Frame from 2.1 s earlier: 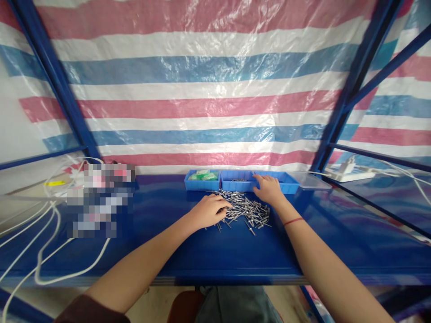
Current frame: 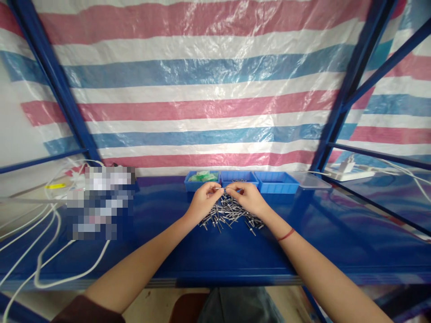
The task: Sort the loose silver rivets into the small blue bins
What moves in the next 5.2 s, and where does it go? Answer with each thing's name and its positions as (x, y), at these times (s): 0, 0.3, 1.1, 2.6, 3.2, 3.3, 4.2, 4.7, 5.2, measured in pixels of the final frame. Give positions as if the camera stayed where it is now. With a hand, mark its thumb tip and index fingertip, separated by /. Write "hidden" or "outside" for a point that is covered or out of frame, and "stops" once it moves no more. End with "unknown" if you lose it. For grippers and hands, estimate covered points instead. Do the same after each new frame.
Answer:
silver rivet: (224, 189) (240, 181) hidden hidden hidden hidden hidden hidden hidden
silver rivet: hidden hidden hidden (225, 190) (265, 176) hidden hidden hidden hidden
left hand: (223, 190)/(221, 189) (223, 194)/(223, 185) (230, 206)/(229, 208) (226, 192)/(226, 191) (229, 207)/(230, 206) (229, 209)/(230, 209) (225, 200)/(228, 202) (232, 200)/(230, 191) (229, 193)/(229, 193)
right hand: (226, 190)/(225, 194) (245, 174)/(243, 179) (232, 185)/(233, 192) (231, 191)/(229, 193) (266, 168)/(263, 175) (265, 169)/(261, 175) (234, 202)/(230, 201) (232, 197)/(227, 198) (230, 198)/(227, 198)

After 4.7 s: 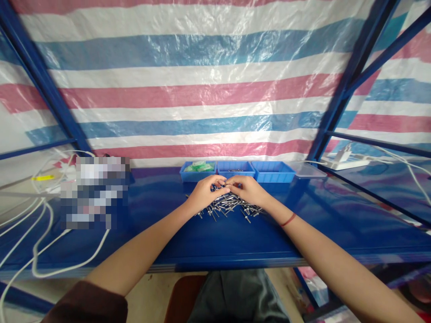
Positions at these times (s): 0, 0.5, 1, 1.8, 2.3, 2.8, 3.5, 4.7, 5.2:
silver rivet: (225, 185) (225, 183) (228, 177) (262, 160) hidden hidden hidden hidden hidden
left hand: (228, 189)/(226, 180) (224, 182)/(225, 182) (221, 179)/(221, 180) (189, 200)/(192, 196) (221, 184)/(219, 185) (226, 183)/(227, 187) (224, 183)/(222, 183) (219, 178)/(221, 181) (226, 184)/(226, 184)
right hand: (228, 186)/(222, 188) (225, 187)/(222, 188) (229, 177)/(229, 178) (259, 160)/(262, 156) (223, 181)/(220, 178) (223, 181)/(221, 182) (227, 182)/(225, 185) (225, 184)/(223, 181) (225, 179)/(225, 179)

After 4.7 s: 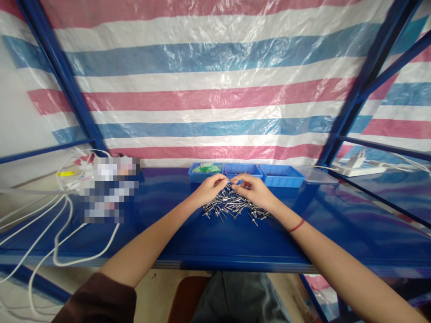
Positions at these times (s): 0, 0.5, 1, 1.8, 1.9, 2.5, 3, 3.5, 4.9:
silver rivet: (230, 181) (234, 182) (231, 182) (275, 168) (273, 166) hidden hidden hidden hidden
left hand: (227, 181)/(228, 183) (234, 186)/(234, 187) (231, 184)/(229, 182) (222, 193)/(226, 193) (225, 197)/(227, 197) (231, 197)/(229, 201) (231, 188)/(232, 192) (229, 185)/(228, 185) (233, 202)/(231, 202)
right hand: (233, 186)/(231, 183) (234, 181)/(234, 181) (236, 181)/(233, 180) (274, 168)/(276, 167) (272, 167)/(274, 164) (240, 188)/(236, 192) (232, 184)/(231, 185) (233, 184)/(230, 183) (254, 175)/(251, 174)

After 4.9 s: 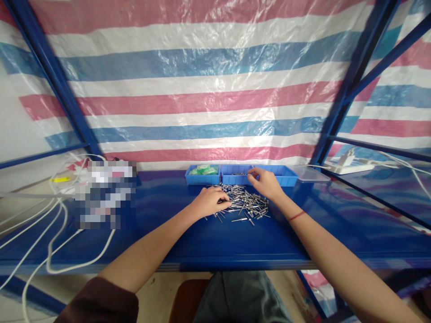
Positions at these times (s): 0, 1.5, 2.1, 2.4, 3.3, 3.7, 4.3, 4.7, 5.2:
left hand: (230, 203)/(228, 203) (227, 187)/(227, 193) (230, 190)/(230, 192) (227, 186)/(226, 189) (239, 207)/(243, 208) (231, 192)/(231, 192) (230, 190)/(230, 189) (232, 191)/(233, 192) (228, 187)/(227, 183)
right hand: (249, 176)/(247, 174) (232, 185)/(231, 186) (231, 186)/(231, 187) (233, 185)/(231, 188) (251, 175)/(249, 171) (233, 197)/(230, 195) (230, 186)/(230, 188) (229, 188)/(230, 189) (232, 183)/(230, 186)

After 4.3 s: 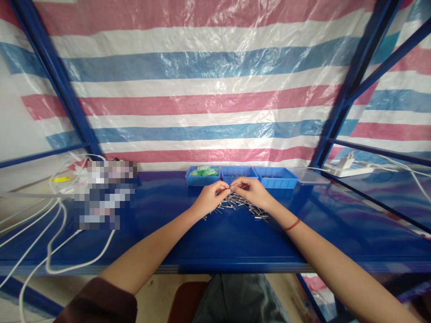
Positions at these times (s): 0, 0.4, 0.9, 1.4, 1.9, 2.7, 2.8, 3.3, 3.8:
silver rivet: (230, 187) (230, 186) (229, 185) (271, 170) hidden hidden hidden hidden hidden
left hand: (230, 191)/(230, 190) (232, 193)/(233, 194) (228, 189)/(228, 185) (230, 202)/(232, 203) (231, 203)/(232, 203) (228, 193)/(227, 191) (228, 192)/(226, 192) stops
right hand: (230, 188)/(230, 189) (229, 189)/(231, 190) (232, 184)/(231, 187) (271, 171)/(271, 171) (257, 174)/(254, 173) (229, 194)/(227, 193) (229, 192)/(227, 189) stops

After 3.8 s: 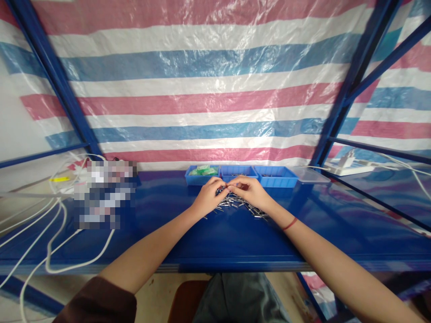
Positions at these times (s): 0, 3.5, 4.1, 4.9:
left hand: (229, 188)/(228, 189) (165, 152)/(154, 145) (223, 180)/(224, 180) (235, 188)/(237, 189)

